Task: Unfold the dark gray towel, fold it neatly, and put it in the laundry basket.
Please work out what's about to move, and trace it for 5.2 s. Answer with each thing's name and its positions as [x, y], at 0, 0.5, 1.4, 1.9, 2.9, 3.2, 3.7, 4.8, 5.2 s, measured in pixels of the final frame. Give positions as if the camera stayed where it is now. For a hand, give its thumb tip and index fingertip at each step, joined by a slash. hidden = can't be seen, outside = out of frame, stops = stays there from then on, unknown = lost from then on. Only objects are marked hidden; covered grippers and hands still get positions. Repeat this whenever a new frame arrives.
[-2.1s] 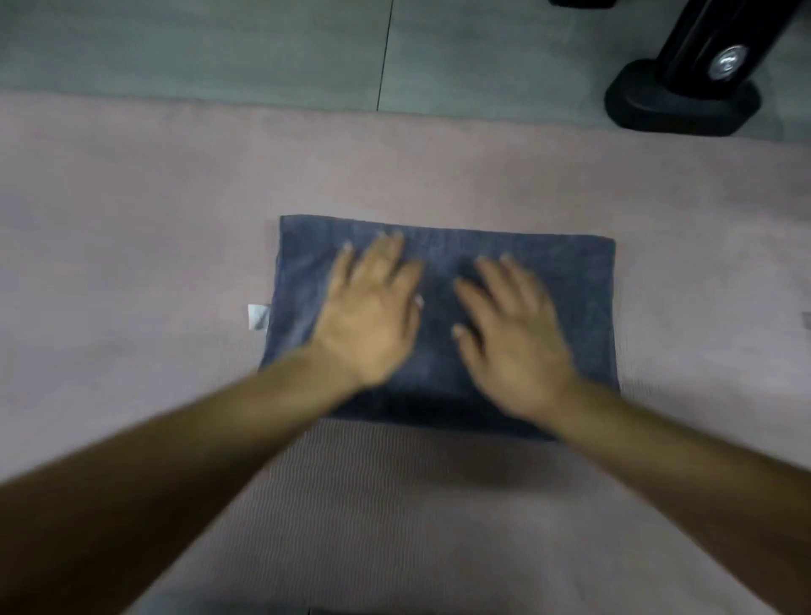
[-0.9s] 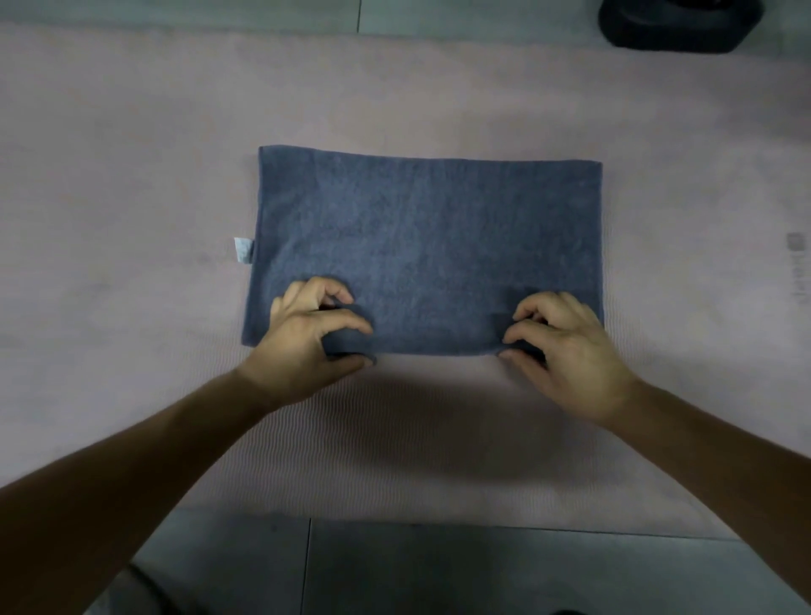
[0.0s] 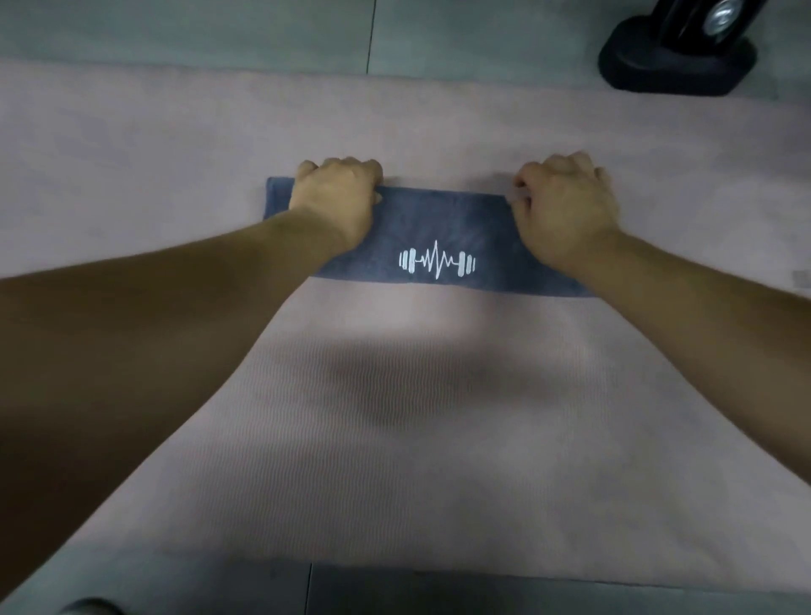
dark gray towel with white logo: [438, 241] [433, 235] [436, 235] [441, 235] [502, 232] [505, 235] [508, 232] [540, 269] [519, 257]
left hand: [365, 185]/[366, 183] [334, 191]/[316, 193] [396, 254]/[388, 206] [301, 229]/[257, 192] [503, 264]/[470, 209] [425, 225]/[397, 204] [441, 203]/[425, 217] [538, 257]/[487, 257] [524, 223]/[494, 247]
right hand: [521, 191]/[528, 184] [506, 195]/[515, 197] [467, 249]/[477, 199] [477, 239]/[482, 201] [487, 277]/[493, 225] [491, 272]/[493, 228] [462, 229]/[476, 203] [564, 252]/[556, 264] [556, 231]/[565, 240]

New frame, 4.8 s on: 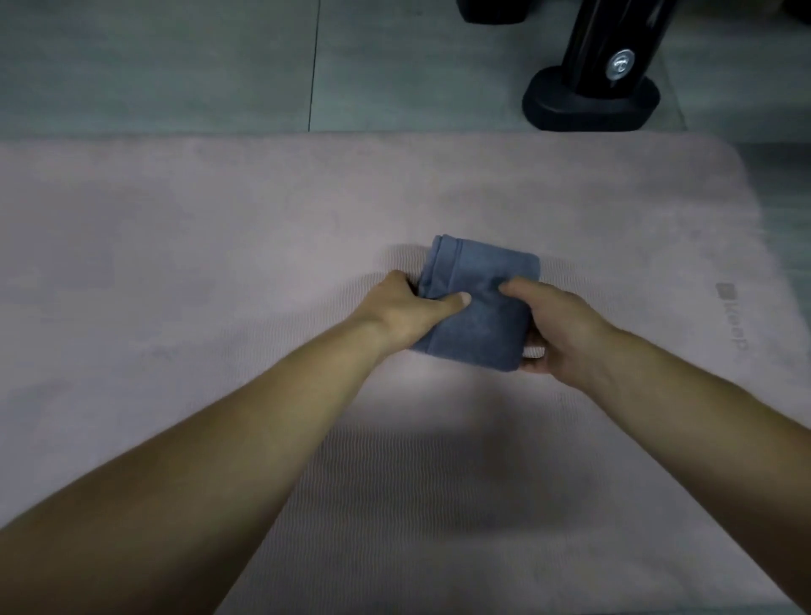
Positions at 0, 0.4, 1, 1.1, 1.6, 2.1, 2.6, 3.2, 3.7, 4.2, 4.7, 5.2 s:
dark gray towel with white logo: [479, 304] [453, 297] hidden hidden hidden hidden hidden hidden outside outside outside outside
left hand: [472, 295]/[431, 295] [447, 267]/[431, 288] unknown
right hand: [497, 288]/[494, 298] [482, 271]/[496, 277] unknown

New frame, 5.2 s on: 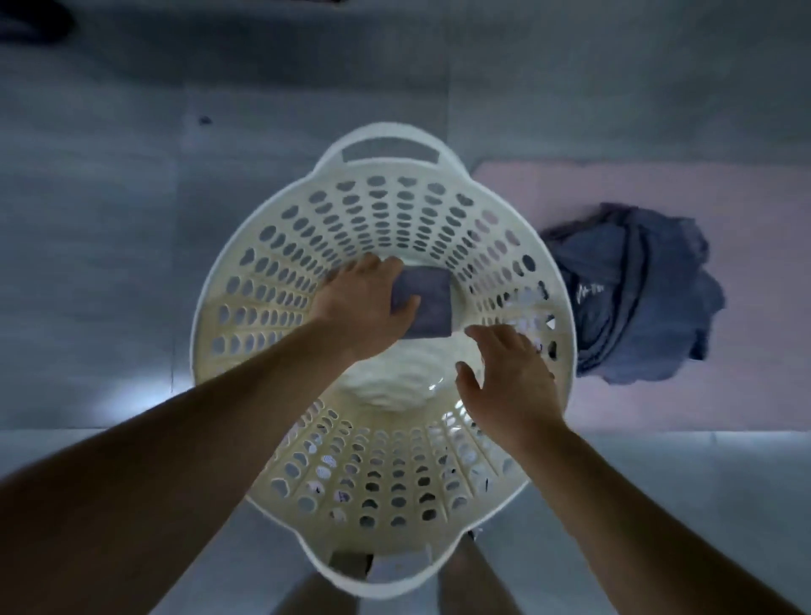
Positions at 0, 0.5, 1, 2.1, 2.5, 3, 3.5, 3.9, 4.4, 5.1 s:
dark gray towel with white logo: [644, 294] [644, 294] [644, 294] outside outside outside outside outside outside outside
left hand: [413, 294]/[396, 268] [648, 337]/[606, 309] [700, 350]/[666, 311] outside outside outside outside outside outside outside
right hand: [460, 364]/[469, 329] outside [784, 400]/[801, 337] outside outside outside outside outside outside outside

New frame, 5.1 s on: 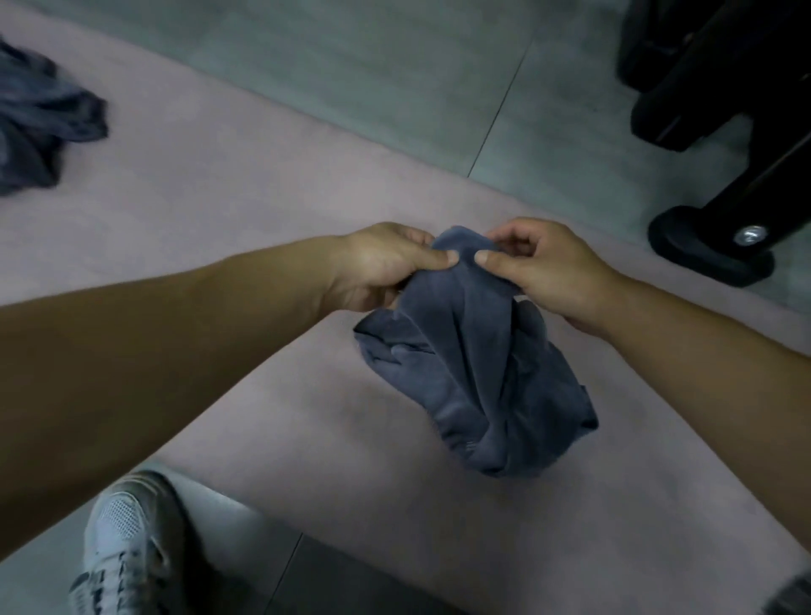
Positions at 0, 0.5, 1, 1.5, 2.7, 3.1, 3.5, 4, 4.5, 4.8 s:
dark gray towel with white logo: [479, 355] [456, 357] [461, 346] [462, 334] [460, 327] [428, 334] [435, 337] [422, 340] [409, 337] [406, 336]
left hand: [459, 262]/[452, 272] [405, 250]/[410, 257] [414, 244]/[414, 244] [463, 196]/[454, 169] [424, 310]/[418, 303] [365, 222]/[372, 247] [437, 279]/[416, 277] [425, 224]/[419, 228] [424, 224]/[402, 195] [381, 192]/[380, 190]
right hand: [476, 254]/[478, 252] [437, 274]/[457, 288] [454, 248]/[469, 237] [489, 171]/[475, 199] [592, 111]/[585, 123] [574, 142]/[567, 150] [513, 179]/[501, 184] [450, 189]/[460, 200] [453, 158]/[463, 170] [430, 162]/[440, 190]

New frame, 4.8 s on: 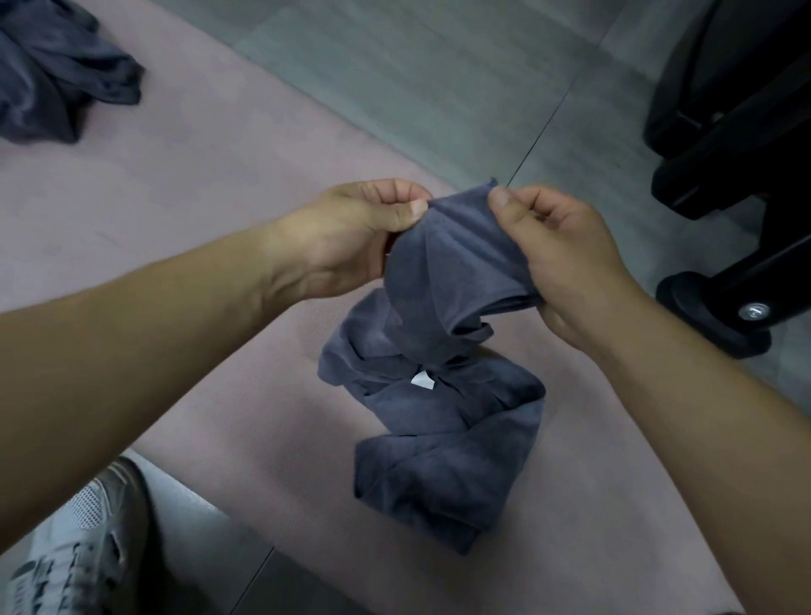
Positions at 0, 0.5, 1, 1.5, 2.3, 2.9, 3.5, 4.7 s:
dark gray towel with white logo: [431, 361] [417, 349] [413, 348] [398, 336] [318, 326] [342, 326] [318, 313] [228, 256]
left hand: [429, 214]/[431, 211] [397, 182]/[410, 196] [397, 234]/[397, 224] [386, 186]/[393, 208] [159, 155]/[207, 198] [223, 317]/[232, 310] [158, 361]/[167, 354] [32, 235]/outside
right hand: [487, 194]/[491, 223] [508, 161]/[497, 201] [515, 168]/[513, 213] [465, 175]/[450, 178] [189, 98]/[219, 136] [358, 147]/[359, 166] [340, 121]/[338, 128] [230, 91]/[232, 93]

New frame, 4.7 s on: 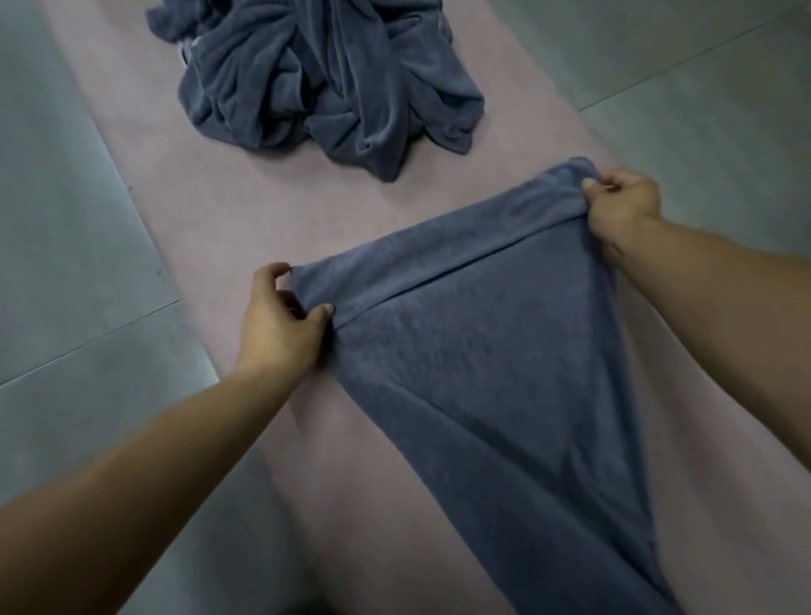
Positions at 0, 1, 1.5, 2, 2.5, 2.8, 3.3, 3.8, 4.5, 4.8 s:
dark gray towel with white logo: [513, 399] [536, 443] [572, 475] [601, 503] [631, 525] [656, 554] [664, 558] [736, 609] outside outside
left hand: [328, 297]/[288, 262] [619, 438]/[625, 427] [659, 460]/[654, 439] [707, 467]/[695, 461] [717, 520]/[744, 506] [796, 559]/outside outside outside outside outside
right hand: [582, 182]/[583, 185] [629, 496]/[649, 515] [667, 499]/[692, 517] [724, 495]/[667, 493] [765, 569]/[765, 567] outside outside outside outside outside

